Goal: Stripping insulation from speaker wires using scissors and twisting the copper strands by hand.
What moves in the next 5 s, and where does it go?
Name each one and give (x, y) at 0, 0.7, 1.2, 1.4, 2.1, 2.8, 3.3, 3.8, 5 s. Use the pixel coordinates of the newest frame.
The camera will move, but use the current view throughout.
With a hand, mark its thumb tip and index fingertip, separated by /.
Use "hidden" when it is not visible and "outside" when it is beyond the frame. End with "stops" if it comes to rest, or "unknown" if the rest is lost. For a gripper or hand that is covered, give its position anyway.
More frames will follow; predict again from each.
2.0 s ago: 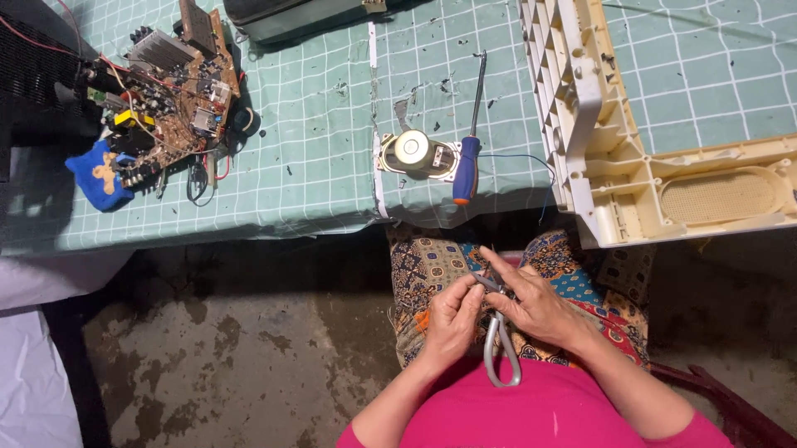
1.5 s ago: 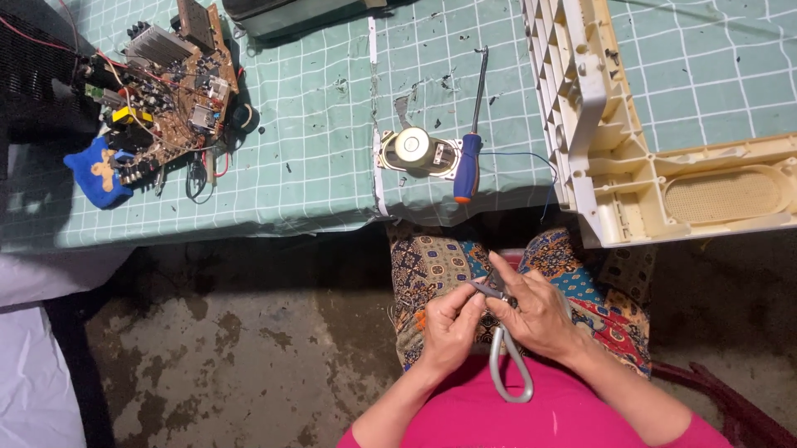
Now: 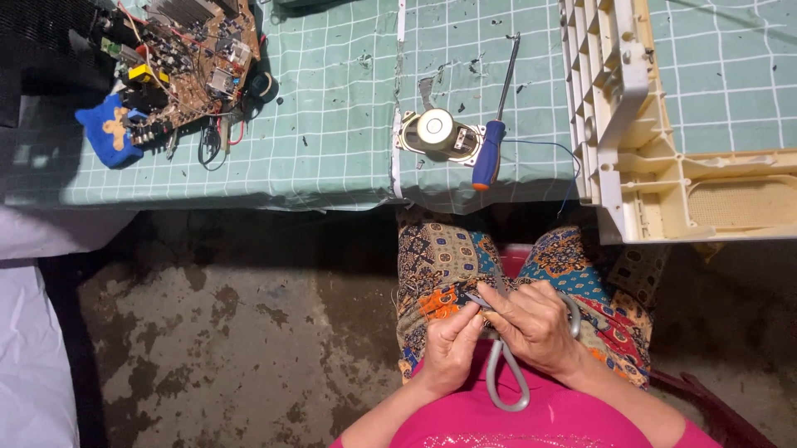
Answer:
thin speaker wire: (477, 307) (474, 290) (479, 290) (477, 291) (479, 304) (480, 295) (482, 296) (482, 297) (482, 308)
left hand: (479, 322)/(487, 297) (471, 306)/(484, 284) (480, 303)/(490, 279) (477, 304)/(487, 281) (482, 316)/(488, 292) (481, 309)/(492, 284) (481, 310)/(493, 288) (480, 312)/(490, 287) (485, 320)/(495, 300)
right hand: (486, 312)/(478, 286) (490, 309)/(484, 271) (492, 310)/(485, 269) (490, 309)/(484, 272) (488, 313)/(477, 294) (491, 314)/(486, 272) (492, 314)/(489, 270) (492, 319)/(488, 271) (489, 316)/(483, 286)

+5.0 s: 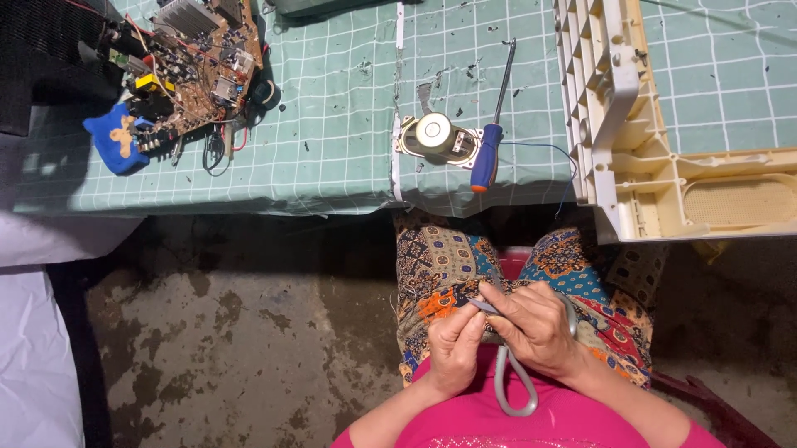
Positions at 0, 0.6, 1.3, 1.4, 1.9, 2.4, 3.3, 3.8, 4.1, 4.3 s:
gray-handled metal scissors: (506, 343) (525, 328) (510, 340) stops
thin speaker wire: (478, 309) (480, 296) (477, 297) (476, 297) (482, 306) (479, 306) (468, 289) stops
left hand: (482, 321)/(491, 300) (477, 313)/(484, 289) (480, 306)/(487, 286) (480, 307)/(488, 287) (487, 315)/(492, 293) (483, 313)/(489, 293) (463, 303)/(473, 287) (465, 292)/(466, 275) (467, 295)/(469, 292) (466, 297)/(472, 293)
right hand: (485, 316)/(479, 286) (509, 303)/(500, 274) (489, 318)/(481, 282) (489, 319)/(480, 283) (489, 319)/(481, 296) (487, 318)/(476, 297) (494, 318)/(486, 284) (488, 316)/(485, 271) (487, 318)/(483, 275) (485, 316)/(479, 277)

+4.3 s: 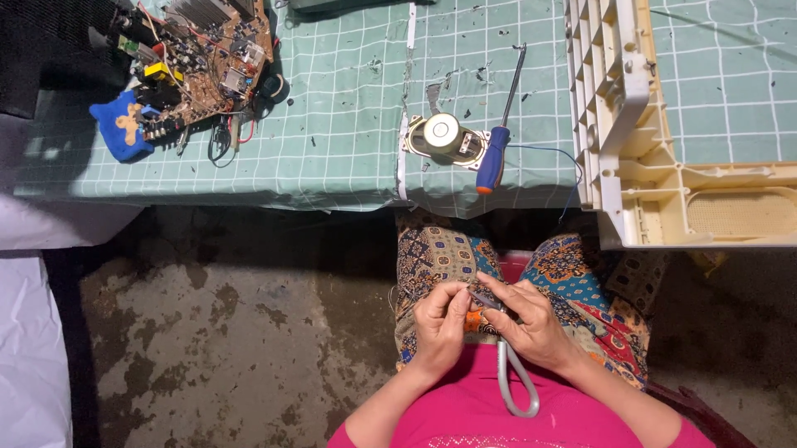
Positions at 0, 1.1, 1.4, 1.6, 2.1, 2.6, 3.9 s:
gray-handled metal scissors: (507, 340) (506, 338) (507, 340) (507, 341) (511, 332) (513, 336) (525, 334)
thin speaker wire: (467, 286) (473, 292) (474, 295) (474, 296) (489, 303) (477, 284) (494, 283)
left hand: (467, 295)/(473, 292) (470, 299)/(483, 297) (471, 304)/(484, 296) (472, 306)/(485, 293) (483, 313)/(495, 303) (473, 293)/(480, 282) (488, 294)/(492, 292)
right hand: (485, 315)/(481, 277) (486, 315)/(482, 277) (485, 319)/(480, 282) (485, 320)/(476, 284) (495, 303)/(486, 278) (493, 314)/(489, 273) (510, 309)/(501, 272)

